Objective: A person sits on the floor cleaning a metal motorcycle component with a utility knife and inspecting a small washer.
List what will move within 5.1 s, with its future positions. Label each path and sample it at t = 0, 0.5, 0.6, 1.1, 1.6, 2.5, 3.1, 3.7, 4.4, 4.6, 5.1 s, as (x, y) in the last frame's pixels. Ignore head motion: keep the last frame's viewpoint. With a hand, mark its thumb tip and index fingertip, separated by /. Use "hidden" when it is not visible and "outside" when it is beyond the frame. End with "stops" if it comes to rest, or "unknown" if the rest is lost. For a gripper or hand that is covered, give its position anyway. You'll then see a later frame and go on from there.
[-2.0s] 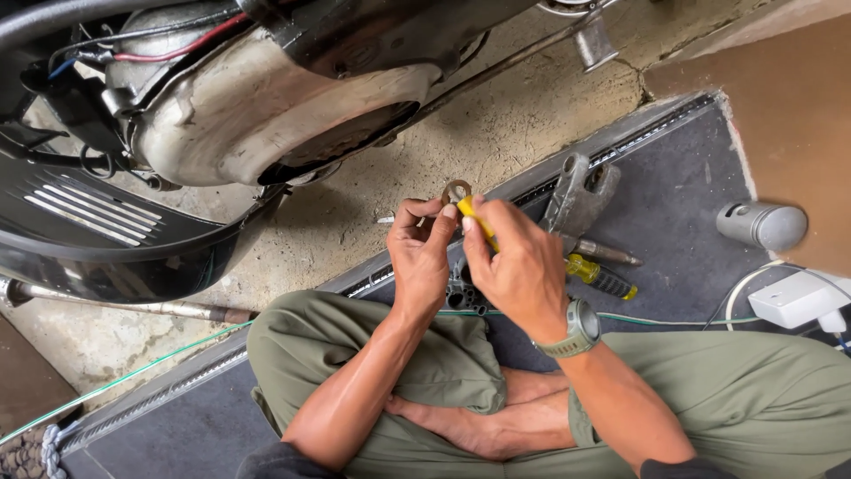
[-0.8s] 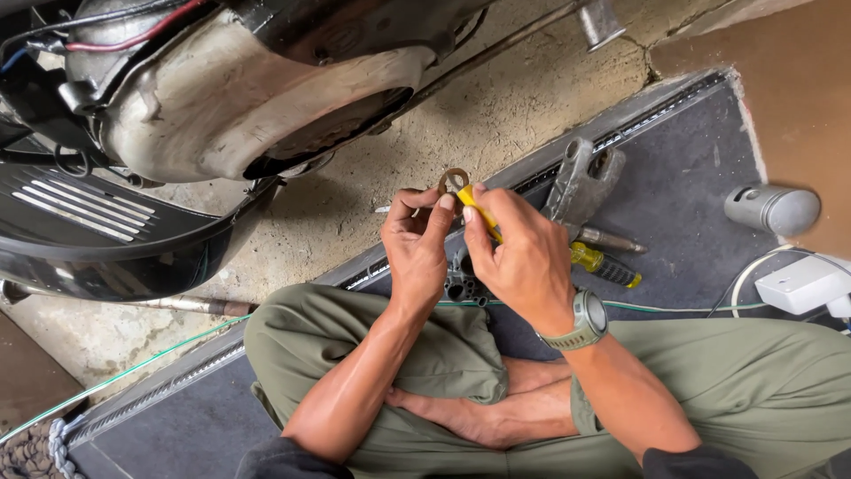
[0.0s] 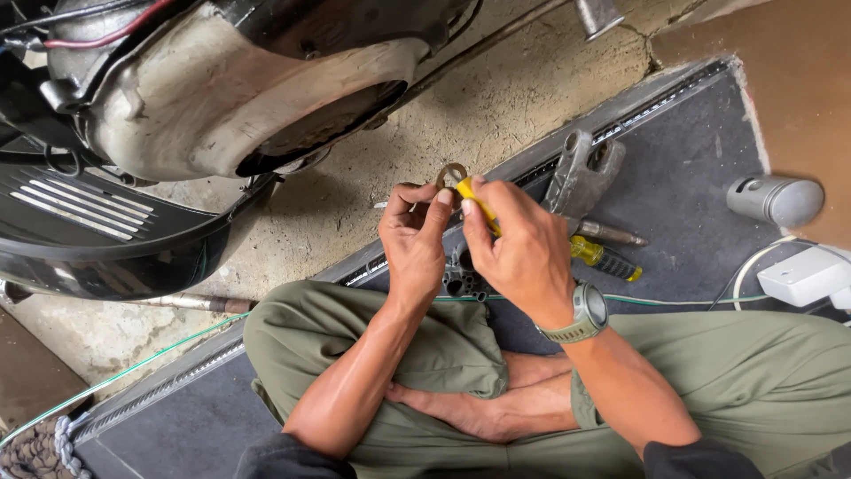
thin brown washer: (452, 177) (456, 186) (456, 189) (463, 198) (467, 193) (450, 178) stops
yellow utility knife: (479, 205) (517, 177) (514, 177) (517, 199) (513, 193) (468, 204) (471, 211) (471, 207) (477, 203) (469, 209) (470, 209)
left hand: (444, 193)/(439, 193) (447, 197)/(443, 193) (446, 199)/(444, 195) (455, 214)/(451, 206) (458, 201)/(455, 198) (442, 188)/(437, 186) stops
right hand: (468, 202)/(472, 194) (519, 178)/(521, 163) (509, 180)/(504, 166) (477, 206)/(475, 212) (491, 189)/(514, 143) (463, 207)/(458, 202) (461, 209)/(460, 208) (465, 206)/(464, 206) (468, 202)/(465, 200) (461, 209)/(460, 210) (461, 209)/(461, 208)

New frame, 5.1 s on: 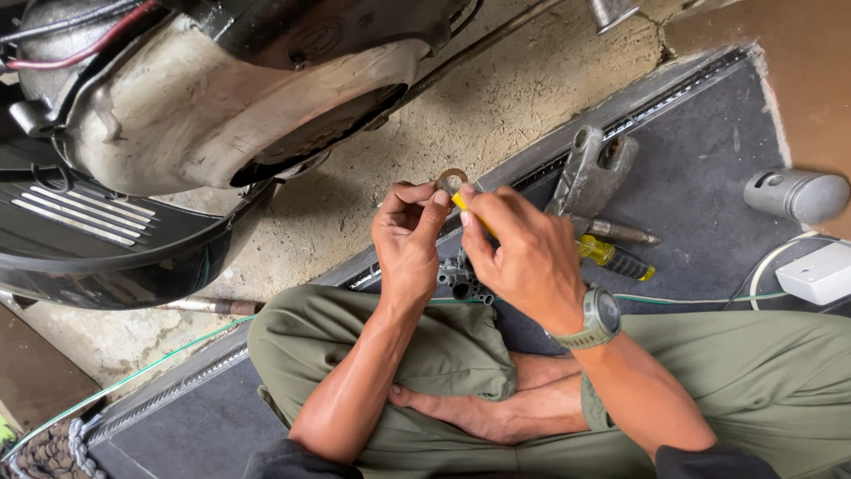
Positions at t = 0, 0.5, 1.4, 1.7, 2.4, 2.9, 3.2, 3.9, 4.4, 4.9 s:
thin brown washer: (452, 182) (453, 182) (452, 183) (450, 183) (453, 186) (453, 186) (454, 187) (454, 192) (456, 196) (469, 192)
yellow utility knife: (473, 214) (474, 214) (472, 219) (470, 218) (472, 221) (473, 220) (472, 220) (528, 181) (522, 175) (521, 202)
left hand: (445, 193)/(439, 192) (446, 192)/(441, 192) (445, 194)/(439, 193) (439, 193)/(435, 193) (445, 194)/(439, 192) (442, 195)/(438, 193) (448, 196)/(444, 191) (443, 200)/(442, 198) (446, 204)/(446, 199) (463, 203)/(455, 189)
right hand: (465, 214)/(464, 212) (468, 212)/(464, 214) (461, 218)/(460, 218) (462, 218)/(459, 218) (461, 223)/(458, 220) (464, 221)/(461, 217) (468, 220)/(465, 216) (526, 177)/(528, 157) (521, 175)/(507, 168) (486, 196)/(483, 203)

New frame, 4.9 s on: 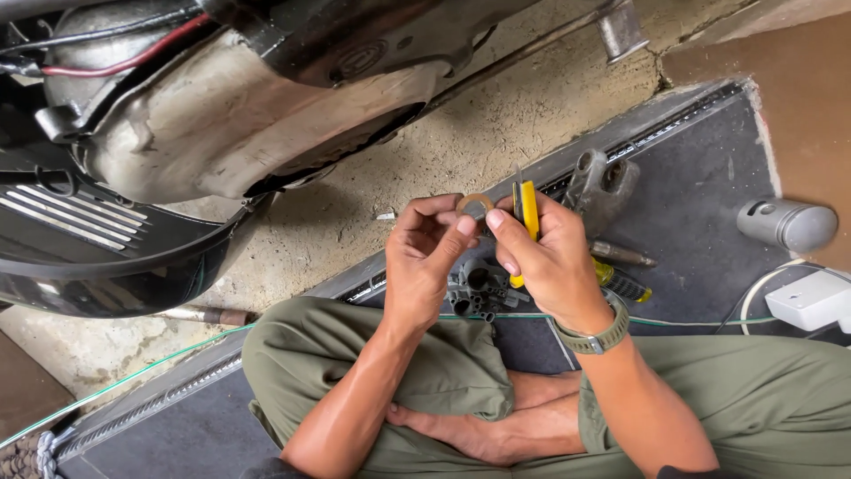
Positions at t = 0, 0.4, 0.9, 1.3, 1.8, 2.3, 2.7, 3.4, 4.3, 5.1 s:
thin brown washer: (475, 210) (441, 192) (443, 188) (446, 191) (447, 192) (449, 195) (446, 193) (454, 201) (481, 215) (454, 259)
yellow utility knife: (527, 222) (501, 220) (489, 226) (493, 229) (497, 227) (500, 224) (498, 232) (538, 195) (536, 219) (685, 206)
left hand: (469, 220)/(461, 207) (445, 203)/(444, 197) (444, 205)/(438, 180) (444, 208)/(437, 181) (446, 209)/(439, 180) (448, 209)/(444, 183) (444, 207)/(440, 181) (452, 214)/(449, 185) (432, 200)/(461, 209) (440, 266)/(443, 244)
right hand: (492, 215)/(488, 222) (488, 220)/(500, 196) (478, 222)/(484, 214) (483, 224)/(487, 215) (485, 221)/(490, 215) (487, 219)/(493, 213) (483, 227)/(490, 226) (535, 190)/(539, 178) (494, 218)/(501, 238) (672, 217)/(699, 189)

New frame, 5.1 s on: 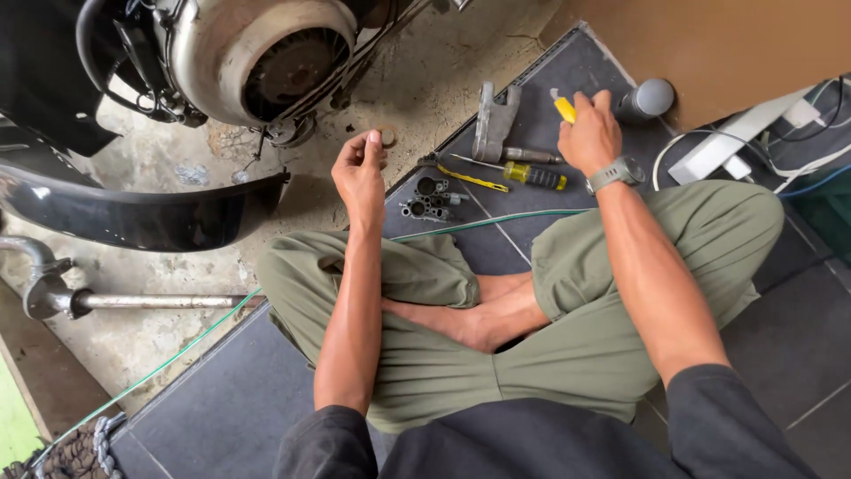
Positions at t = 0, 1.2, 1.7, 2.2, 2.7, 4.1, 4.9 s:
thin brown washer: (386, 138) (576, 101) (613, 75) (570, 106) (464, 156) (356, 216) (355, 218)
yellow utility knife: (565, 109) hidden hidden hidden (542, 135) stops
forked metal suspension link with axle: (495, 132) (487, 125) (475, 114) (432, 138) (389, 148) (393, 168) (395, 167)
left hand: (373, 136)/(379, 135) (531, 95)/(472, 84) (505, 114)/(472, 95) (442, 132)/(428, 122) (380, 158)/(372, 138) (332, 166)/(349, 132) (339, 165)/(354, 134)
right hand: (565, 125)/(574, 99) (565, 112)/(570, 82) (601, 86)/(613, 60) (569, 122)/(567, 90) (465, 170)/(466, 137) (355, 231)/(356, 201) (357, 238)/(356, 196)

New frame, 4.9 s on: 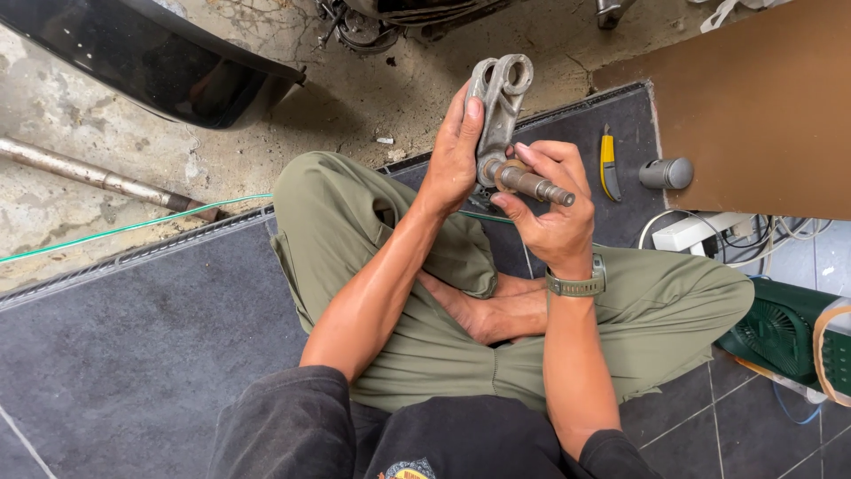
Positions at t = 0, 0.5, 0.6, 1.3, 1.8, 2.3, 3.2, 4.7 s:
thin brown washer: (505, 173) (497, 171) (496, 171) (491, 168) (493, 164) (488, 160) (488, 158) (483, 171)
forked metal suspension link with axle: (497, 129) (497, 129) (497, 129) (498, 128) (497, 125) (490, 121) (488, 119) (481, 137)
left hand: (478, 102)/(488, 74) (476, 103)/(487, 75) (476, 105)/(489, 76) (479, 103)/(486, 72) (474, 102)/(481, 72) (468, 97)/(481, 73) (464, 99)/(465, 70) (450, 105)/(470, 71)
right hand: (498, 196)/(520, 150) (493, 191)/(513, 150) (490, 189)/(511, 148) (490, 182)/(505, 149) (493, 179)/(510, 149) (489, 186)/(501, 161) (494, 186)/(509, 169) (480, 187)/(499, 161)

